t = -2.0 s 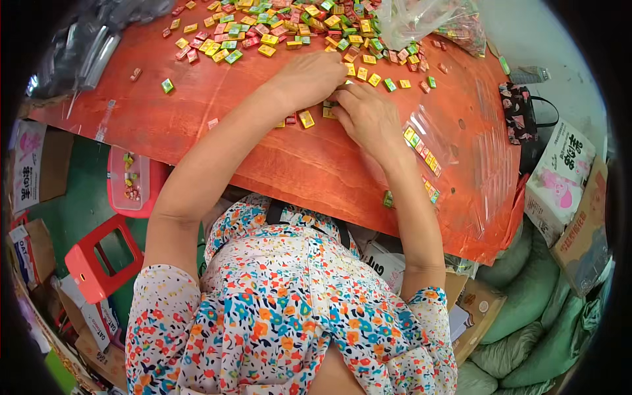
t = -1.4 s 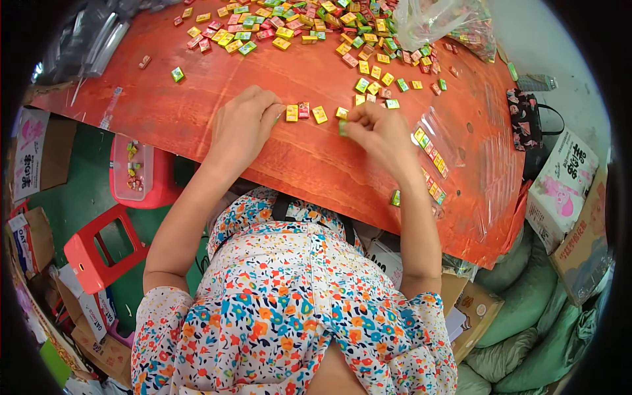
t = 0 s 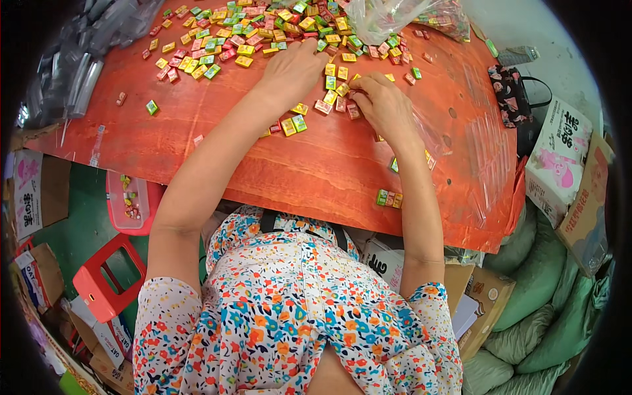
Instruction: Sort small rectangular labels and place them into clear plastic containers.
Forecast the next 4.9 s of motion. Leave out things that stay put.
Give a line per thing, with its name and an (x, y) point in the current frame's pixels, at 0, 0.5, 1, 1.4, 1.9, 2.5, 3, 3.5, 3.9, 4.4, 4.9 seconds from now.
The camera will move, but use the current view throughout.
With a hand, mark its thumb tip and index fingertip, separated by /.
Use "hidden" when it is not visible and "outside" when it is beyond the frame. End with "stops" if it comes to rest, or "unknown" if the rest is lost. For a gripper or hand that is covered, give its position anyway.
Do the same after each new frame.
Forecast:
row of colorful labels: (282, 126) (282, 126) (279, 124) (279, 131) (278, 132) (417, 124) stops
clear tray of labels: (395, 200) (395, 200) (395, 200) (395, 200) (395, 200) (395, 200) (395, 200) (395, 200) (395, 200) (395, 200) (413, 212)
left hand: (314, 68)/(315, 61) (244, 102)/(235, 96) (251, 144)/(244, 117) (265, 145)/(265, 120) (265, 143)/(263, 124) (409, 122)/(412, 110) (398, 126)/(411, 95) (389, 151)/(405, 101) (383, 159)/(407, 110) (342, 121)/(354, 89) (360, 191)/(352, 183)
right hand: (354, 94)/(354, 84) (333, 112)/(322, 96) (316, 131)/(313, 110) (302, 139)/(297, 115) (291, 145)/(295, 125) (420, 137)/(428, 126) (420, 132)/(433, 117) (400, 142)/(415, 116) (401, 149)/(417, 121) (424, 172)/(440, 150) (406, 210)/(412, 208)

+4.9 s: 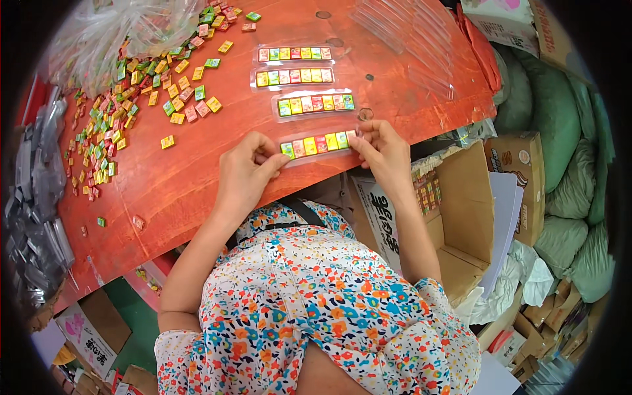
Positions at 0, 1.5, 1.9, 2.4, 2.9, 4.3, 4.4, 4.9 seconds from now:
clear tray of labels: (318, 145) (278, 62) (279, 59) (285, 71) (300, 48) (432, 229) (423, 237) (402, 240)
clear tray of labels: (316, 104) (264, 64) (265, 58) (272, 78) (298, 58) (430, 231) (421, 239) (401, 241)
clear tray of labels: (294, 77) (294, 77) (294, 77) (294, 77) (298, 61) (424, 232) (415, 240) hidden
clear plastic tray: (294, 53) hidden hidden hidden (298, 65) (424, 233) (416, 241) hidden
left hand: (284, 157)/(272, 154) (214, 62)/(210, 57) (224, 61)/(222, 55) (224, 72)/(225, 76) (260, 47)/(250, 47) (381, 145)/(404, 115) (379, 143)/(401, 113) (370, 138)/(398, 110)
right hand: (351, 137)/(359, 129) (300, 63)/(315, 51) (291, 57)/(303, 47) (306, 71)/(314, 57) (328, 47)/(339, 41) (436, 236)/(433, 229) (428, 244)/(424, 239) (404, 245)/(403, 243)

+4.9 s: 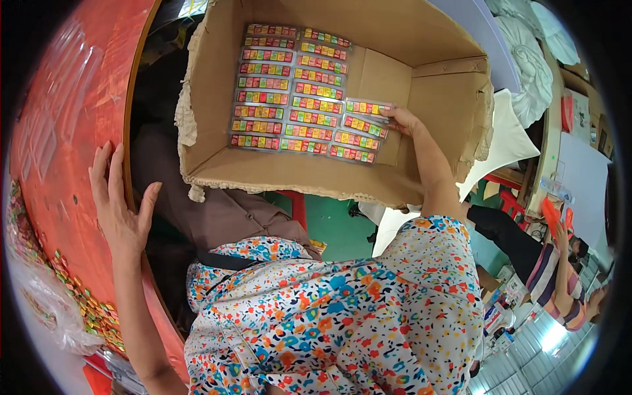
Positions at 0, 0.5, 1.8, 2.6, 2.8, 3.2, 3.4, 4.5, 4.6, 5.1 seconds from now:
clear plastic tray: hidden hidden hidden (117, 36) (122, 36) (135, 51) (135, 99) (133, 246) (133, 246) (126, 248)
clear plastic tray: hidden hidden hidden hidden hidden (115, 38) (113, 84) (105, 233) (105, 233) (107, 228)
clear plastic tray: hidden hidden hidden hidden hidden (101, 31) (98, 71) (87, 220) (87, 220) (87, 238)
clear plastic tray: hidden hidden hidden hidden hidden hidden hidden (85, 63) (81, 119) (69, 275)
left hand: (151, 179)/(118, 142) (152, 173)/(122, 136) (139, 283)/(115, 294) (138, 286)/(114, 297) (138, 288)/(114, 297) (138, 288)/(115, 298) (136, 287)/(113, 296) (134, 291)/(108, 298) (143, 270)/(106, 269) (149, 235)/(116, 222)
right hand: (378, 109)/(377, 105) (372, 113)/(369, 101) (113, 281)/(95, 275) (103, 42)/(99, 19) (104, 47)/(103, 22) (114, 44)/(115, 18) (114, 79)/(115, 50) (136, 15)/(132, 7) (131, 50)/(125, 46) (76, 198)/(71, 194)

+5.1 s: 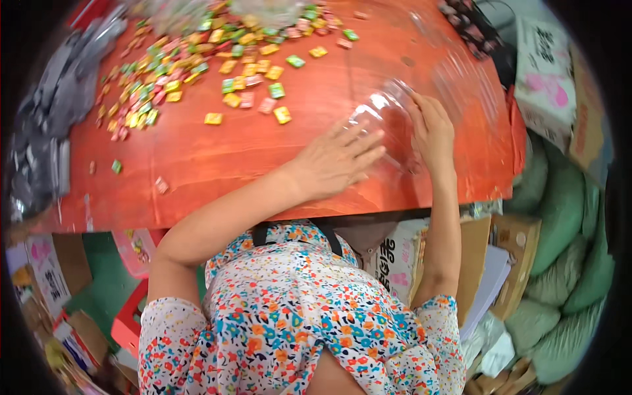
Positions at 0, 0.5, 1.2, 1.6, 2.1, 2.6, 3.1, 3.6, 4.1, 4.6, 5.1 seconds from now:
clear plastic tray: (367, 158) hidden hidden (382, 137) stops
clear plastic tray: (377, 133) (385, 127) (396, 118) stops
clear plastic tray: (395, 120) (402, 113) (411, 101) stops
clear plastic tray: (407, 103) (413, 97) (423, 89) stops
left hand: (363, 177)/(380, 145) (234, 154)/(217, 114) (227, 133)/(216, 92) (204, 142)/(187, 108) (230, 155)/(221, 141) (254, 151)/(247, 142) (256, 124)/(260, 109) (265, 113)/(264, 99) (254, 129)/(247, 117) (257, 156)/(246, 139) (252, 110)/(249, 108)
right hand: (408, 107)/(406, 96) (372, 135)/(377, 100) (261, 111)/(238, 88) (296, 103)/(290, 77) (283, 151)/(268, 134) (299, 146)/(287, 129) (284, 113)/(287, 94) (289, 112)/(279, 96) (297, 112)/(288, 102) (312, 120)/(310, 105) (293, 93)/(288, 81)

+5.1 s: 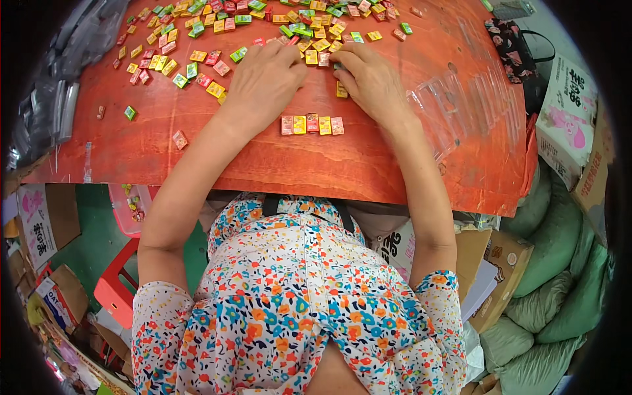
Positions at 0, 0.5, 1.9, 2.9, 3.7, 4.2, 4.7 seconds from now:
row of colorful labels: (312, 123) (311, 124) (423, 126) (426, 140) stops
left hand: (295, 76)/(293, 73) (284, 155)/(286, 122) (404, 118)/(409, 108) (385, 168)/(406, 110) (258, 139)/(257, 120) (254, 124)/(249, 111) (266, 123)/(256, 115)
right hand: (338, 69)/(336, 56) (356, 141)/(353, 125) (417, 138)/(427, 123) (392, 159)/(416, 127) (266, 62)/(260, 52) (274, 77)/(269, 66) (286, 103)/(284, 86)

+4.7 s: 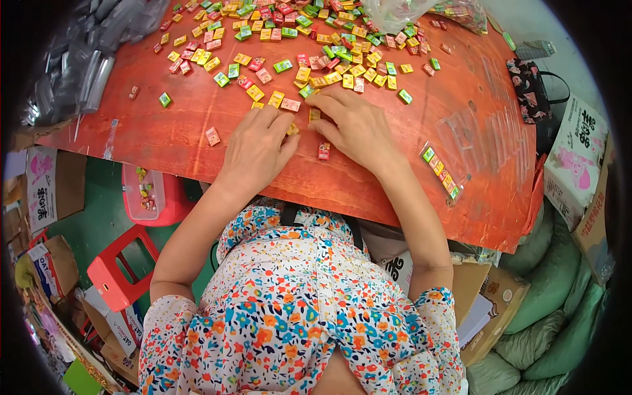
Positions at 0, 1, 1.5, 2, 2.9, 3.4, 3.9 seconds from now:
row of colorful labels: (324, 151) (324, 151) (324, 151) (329, 151) (327, 150) (329, 148) (385, 149)
left hand: (295, 135)/(287, 126) (283, 71)/(291, 59) (301, 151)/(292, 143) (313, 164)/(309, 136) (299, 160)/(289, 143) (312, 162)/(308, 127) (371, 149)/(369, 128)
right hand: (317, 119)/(317, 102) (307, 90)/(315, 79) (319, 110)/(315, 97) (358, 162)/(364, 141) (377, 119)/(373, 104) (358, 171)/(360, 137) (392, 164)/(399, 144)

